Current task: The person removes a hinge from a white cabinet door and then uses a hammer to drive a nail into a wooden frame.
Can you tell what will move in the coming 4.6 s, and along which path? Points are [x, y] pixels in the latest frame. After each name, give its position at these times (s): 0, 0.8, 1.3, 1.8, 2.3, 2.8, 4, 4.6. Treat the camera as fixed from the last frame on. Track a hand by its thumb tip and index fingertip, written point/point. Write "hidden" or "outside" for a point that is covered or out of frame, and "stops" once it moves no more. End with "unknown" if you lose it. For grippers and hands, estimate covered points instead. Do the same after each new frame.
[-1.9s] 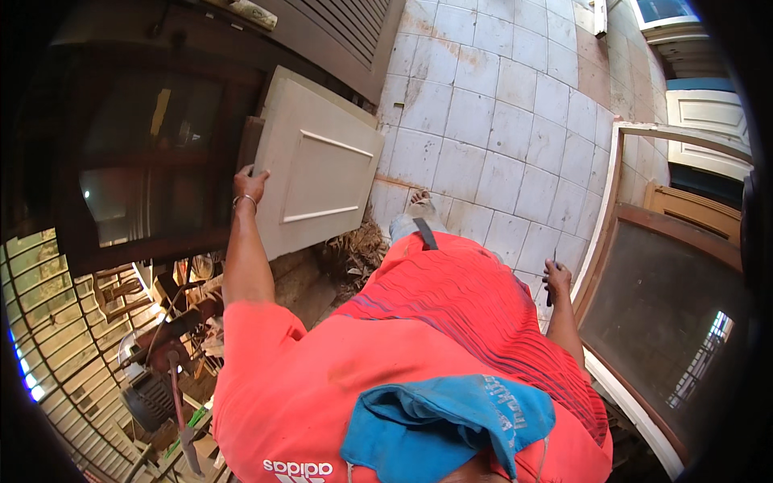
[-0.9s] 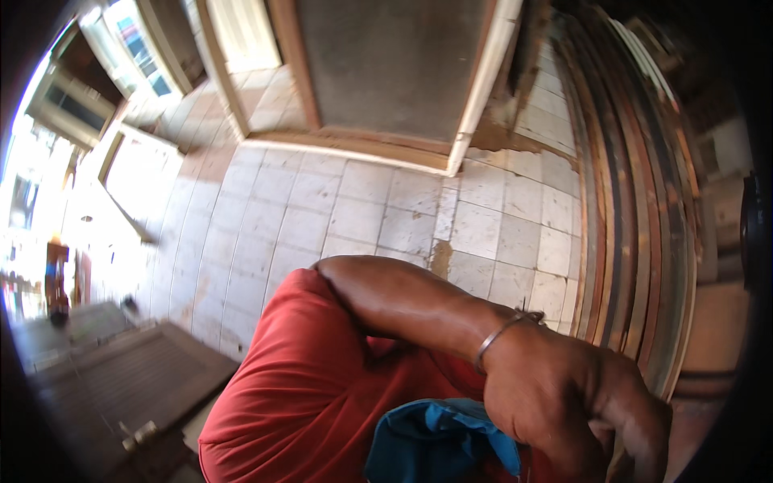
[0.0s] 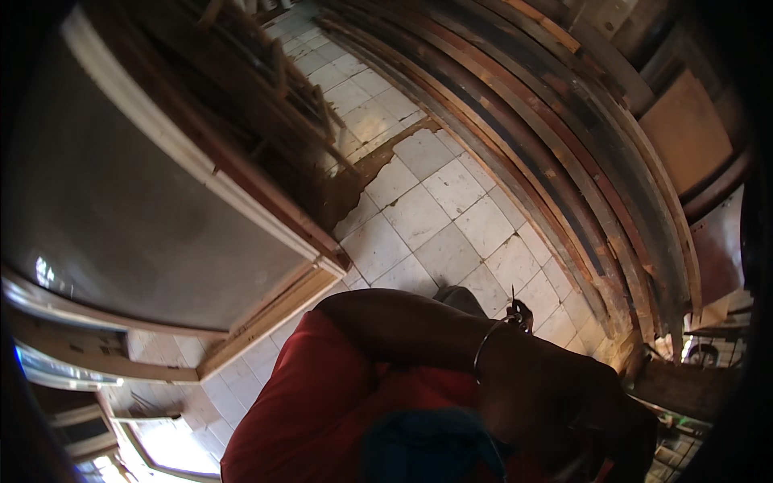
blue-handled screwdriver: [513, 308] [526, 43] [521, 38] hidden hidden hidden hidden hidden
left hand: outside [357, 255]/[357, 259] [382, 229]/[378, 232] [409, 342]/[409, 341] [478, 382]/[480, 379] [409, 441]/[411, 438] outside outside
right hand: [511, 307]/[513, 301] [522, 45]/[528, 42] [521, 49]/[537, 40] [453, 193]/[461, 183] [350, 256]/[351, 247] [279, 426]/[274, 418] [208, 439]/[208, 433] [175, 452]/[176, 447]

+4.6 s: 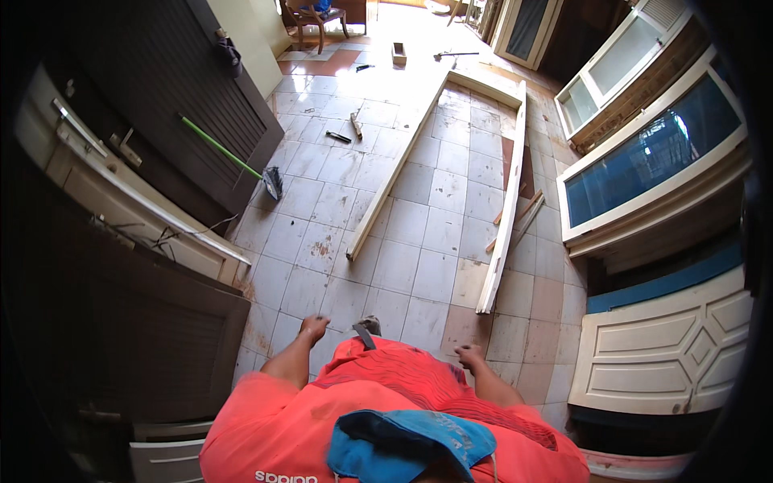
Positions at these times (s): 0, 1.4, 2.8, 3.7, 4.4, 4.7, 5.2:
long-handled sledgehammer: [454, 54] [454, 54] [454, 54] [454, 54] [441, 62] [438, 54] [432, 56]
left hand: [326, 322]/[322, 323] [403, 98]/[399, 103] [445, 40]/[442, 43] [459, 36]/[458, 40] [454, 58]/[451, 61] [448, 44]/[449, 45] [451, 42]/[450, 45]
right hand: [453, 348]/[456, 348] [501, 151]/[501, 156] [515, 79]/[514, 82] [488, 42]/[489, 46] [477, 71]/[479, 72] [475, 74]/[476, 76] [467, 55]/[467, 56]

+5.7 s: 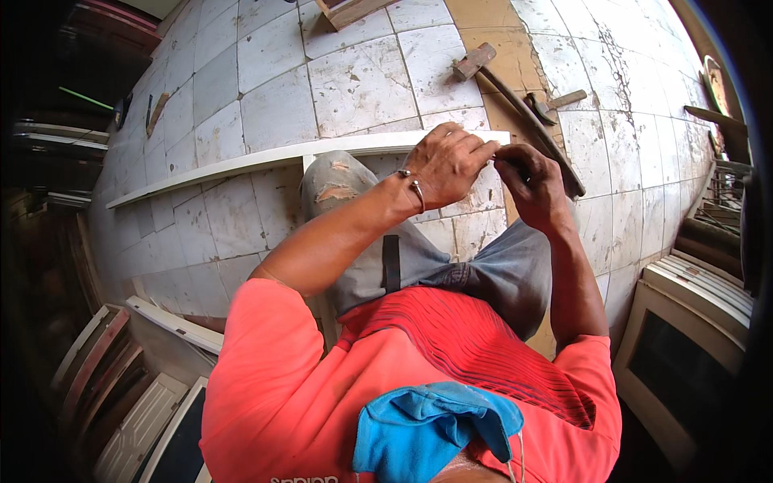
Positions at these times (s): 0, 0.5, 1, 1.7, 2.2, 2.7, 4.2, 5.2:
claw hammer with wooden handle: [557, 104] [557, 104] [557, 104] [557, 104] [571, 118] [550, 89] [317, 71] [295, 62]
long steel nail: [443, 152] [284, 119] [288, 122] [285, 125] [280, 124] [280, 126] [311, 124] [314, 123]
left hand: [479, 160]/[491, 141] [284, 127]/[283, 128] [283, 131]/[282, 133] [283, 133]/[282, 134] [278, 132]/[276, 135] [279, 130]/[276, 133] [312, 118]/[311, 115] [314, 118]/[315, 117]
right hand: [502, 163]/[502, 150] [342, 147]/[352, 125] [313, 148]/[327, 142] [407, 85]/[414, 83] [566, 121]/[561, 107] [545, 94]/[558, 96] [316, 75]/[330, 79] [294, 62]/[307, 66]

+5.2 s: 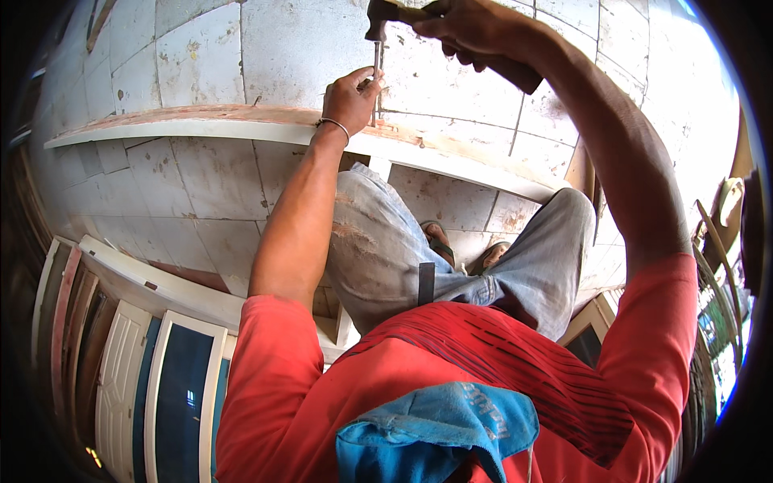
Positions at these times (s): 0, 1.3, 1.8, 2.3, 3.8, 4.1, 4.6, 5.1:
claw hammer with wooden handle: [447, 33] [502, 144] [509, 132] [504, 99] [467, 63] [467, 62] [480, 57] [472, 57]
long steel nail: [376, 82] [373, 112] [340, 83] [365, 73] [381, 80] stops
left hand: [382, 79]/[379, 72] [373, 68]/[372, 102] [355, 57]/[350, 61] [373, 64]/[370, 54] [390, 68]/[391, 61] [390, 68]/[391, 62] [383, 69]/[384, 61] [390, 68]/[390, 61]
right hand: [418, 8]/[435, 24] [485, 146]/[495, 141] [488, 137]/[497, 125] [483, 107]/[492, 95] [443, 63]/[454, 56] [442, 60]/[452, 54] [448, 39]/[456, 41] [444, 45]/[452, 47]

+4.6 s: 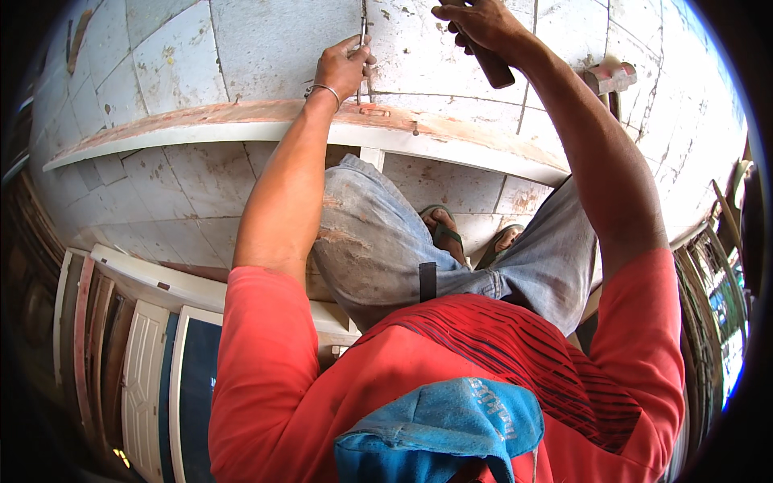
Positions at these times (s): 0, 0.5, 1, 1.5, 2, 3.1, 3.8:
claw hammer with wooden handle: [471, 30] [462, 31] [475, 15] [481, 8] [451, 27] [502, 85] [476, 64]
right hand: [436, 12]/[446, 13] [432, 19]/[442, 21] outside outside [424, 22]/[435, 28] [489, 84]/[488, 71] [458, 61]/[461, 57]

